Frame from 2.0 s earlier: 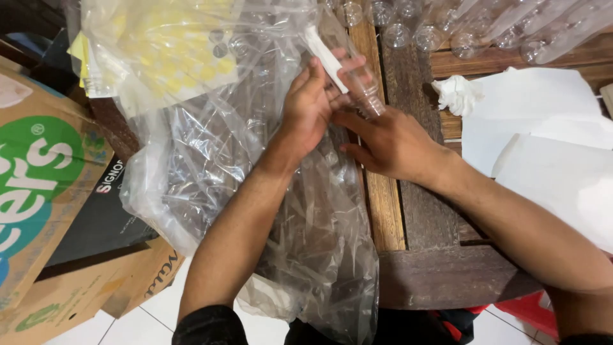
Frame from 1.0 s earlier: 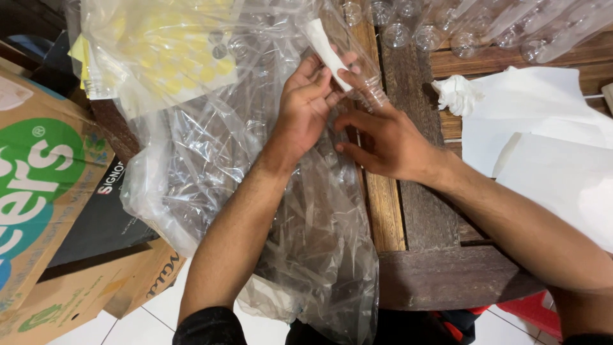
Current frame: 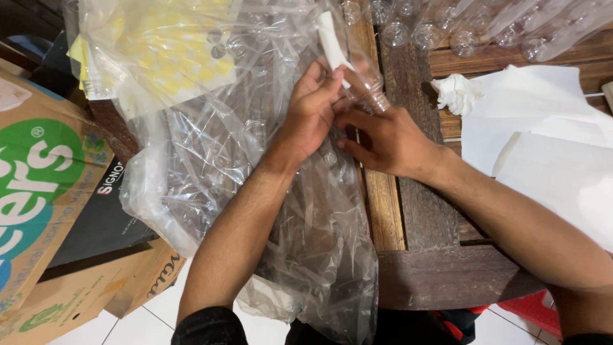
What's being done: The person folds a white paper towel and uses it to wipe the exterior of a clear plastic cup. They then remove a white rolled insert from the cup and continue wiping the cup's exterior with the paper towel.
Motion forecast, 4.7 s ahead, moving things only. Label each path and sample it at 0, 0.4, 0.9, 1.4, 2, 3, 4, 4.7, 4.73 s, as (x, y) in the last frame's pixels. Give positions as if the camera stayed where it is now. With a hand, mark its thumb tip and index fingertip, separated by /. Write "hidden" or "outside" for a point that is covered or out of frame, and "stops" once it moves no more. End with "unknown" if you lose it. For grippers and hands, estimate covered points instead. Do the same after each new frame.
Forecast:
clear plastic bottle with rolled white insert: (348, 50) (348, 47) (345, 49) (346, 55) (342, 59) (338, 59) (343, 54) (338, 57) (338, 56)
left hand: (341, 76)/(347, 54) (340, 77)/(344, 62) (344, 79)/(349, 54) (335, 74)/(348, 53) (342, 74)/(346, 57) (341, 80)/(348, 57) (334, 77)/(339, 63) (325, 72)/(347, 56) (332, 76)/(348, 56)
right hand: (340, 143)/(340, 129) (338, 144)/(339, 132) (334, 152)/(336, 137) (338, 138)/(338, 120) (340, 141)/(334, 121) (342, 141)/(342, 134) (342, 130)/(341, 125) (342, 135)/(339, 129) (342, 136)/(339, 129)

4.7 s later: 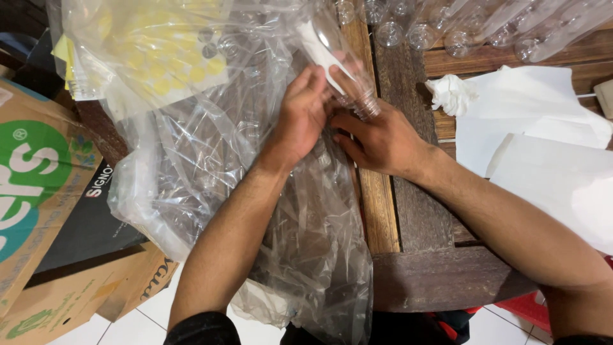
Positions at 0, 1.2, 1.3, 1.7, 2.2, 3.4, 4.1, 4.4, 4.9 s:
left hand: (327, 75)/(344, 55) (350, 96)/(343, 55) (350, 93)/(343, 56) (345, 88)/(336, 49) (341, 88)/(334, 52) (341, 85)/(338, 48) (345, 91)/(342, 55) (342, 90)/(339, 59) (348, 97)/(343, 67)

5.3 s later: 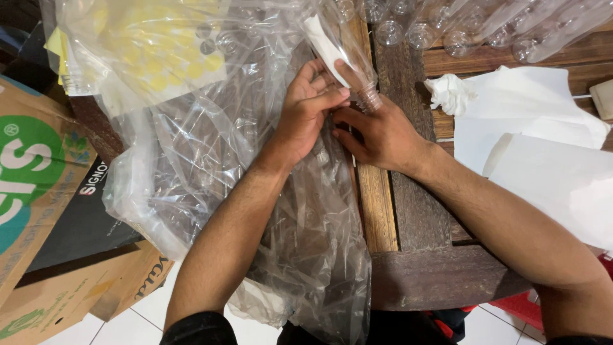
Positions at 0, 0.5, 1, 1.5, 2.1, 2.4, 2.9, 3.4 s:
left hand: (346, 91)/(337, 61) (348, 92)/(340, 63) (348, 88)/(339, 63) (346, 86)/(339, 68) (350, 93)/(339, 60) (359, 100)/(329, 56) (354, 105)/(341, 58) (349, 99)/(341, 56)

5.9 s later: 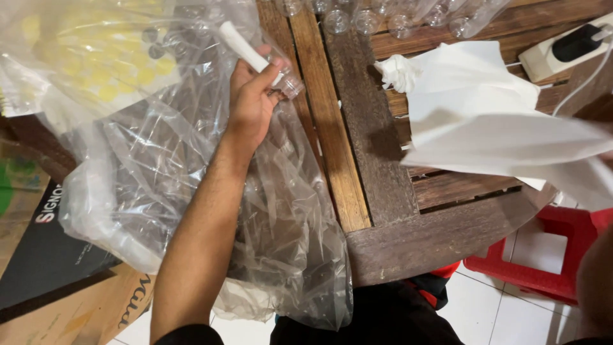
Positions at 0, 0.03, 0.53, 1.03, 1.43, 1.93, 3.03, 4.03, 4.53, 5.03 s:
clear plastic bottle with rolled white insert: (257, 56) (259, 55) (253, 51) (274, 48) (267, 67) stops
white paper towel: hidden hidden (378, 119) (366, 128) (369, 127) (361, 143) (393, 112) (376, 135) (362, 164) (387, 192)
white paper towel: hidden hidden hidden hidden hidden hidden hidden hidden (386, 169) (417, 211)
left hand: (279, 63)/(270, 50) (282, 63)/(272, 49) (270, 72)/(233, 45) (300, 83)/(292, 67) (336, 121)/(312, 80) (320, 118)/(327, 116) (337, 118)/(332, 112) (334, 119)/(327, 122) (345, 132)/(344, 129) (355, 142)/(348, 139)

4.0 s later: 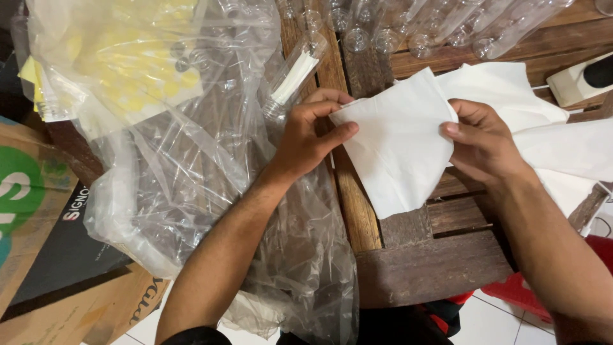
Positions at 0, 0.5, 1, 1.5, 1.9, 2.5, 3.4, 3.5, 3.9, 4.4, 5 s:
white paper towel: (397, 144) (382, 172) (405, 201) (386, 166) (354, 145) (338, 151) (333, 134) (334, 131) (337, 94) (374, 150) (406, 156)
white paper towel: hidden (407, 178) (437, 221) (427, 184) (438, 185) (496, 111) (497, 105) (507, 108) stops
left hand: (355, 127)/(347, 129) (366, 140)/(365, 137) (375, 150)/(368, 147) (340, 117)/(330, 129) (322, 97)/(325, 102) (315, 90)/(314, 96) (305, 87)/(312, 84) (305, 88)/(314, 78) (308, 105)/(330, 74) (333, 153)/(356, 134) (370, 152)/(363, 117)
right hand: (445, 130)/(446, 130) (418, 168)/(413, 110) (438, 171)/(394, 166) (452, 175)/(447, 167) (451, 174)/(454, 173) (608, 56)/(591, 51) (598, 51)/(595, 41) unknown

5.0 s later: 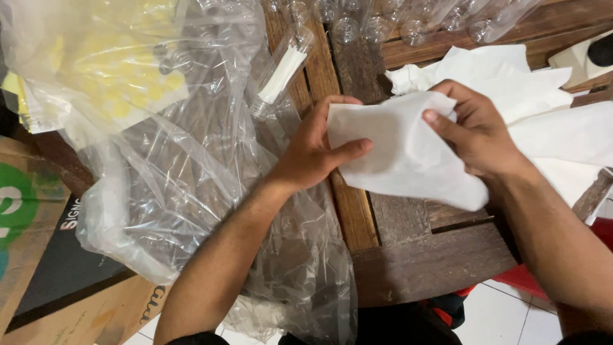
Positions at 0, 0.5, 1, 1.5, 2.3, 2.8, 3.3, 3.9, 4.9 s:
white paper towel: (402, 149) (383, 142) (369, 130) (369, 138) (368, 109) (331, 108) (323, 87) (353, 184) (305, 103)
white paper towel: (508, 94) (508, 94) (508, 94) (483, 105) (514, 180) (401, 218) (369, 163) (356, 141) (336, 135)
left hand: (363, 147)/(356, 110) (331, 118)/(323, 82) (312, 110)/(308, 76) (331, 112)/(312, 76) (386, 190)/(393, 147) (375, 160)/(377, 120) (364, 152)/(355, 99) (303, 98)/(306, 92) (391, 177)/(394, 123)
right hand: (428, 113)/(426, 109) (420, 103)/(433, 82) (461, 108)/(472, 87) (480, 101)/(483, 70) (577, 164)/(564, 175) (434, 139)/(434, 145) (352, 93)/(353, 94) (353, 77)/(316, 74) (323, 72)/(330, 62)

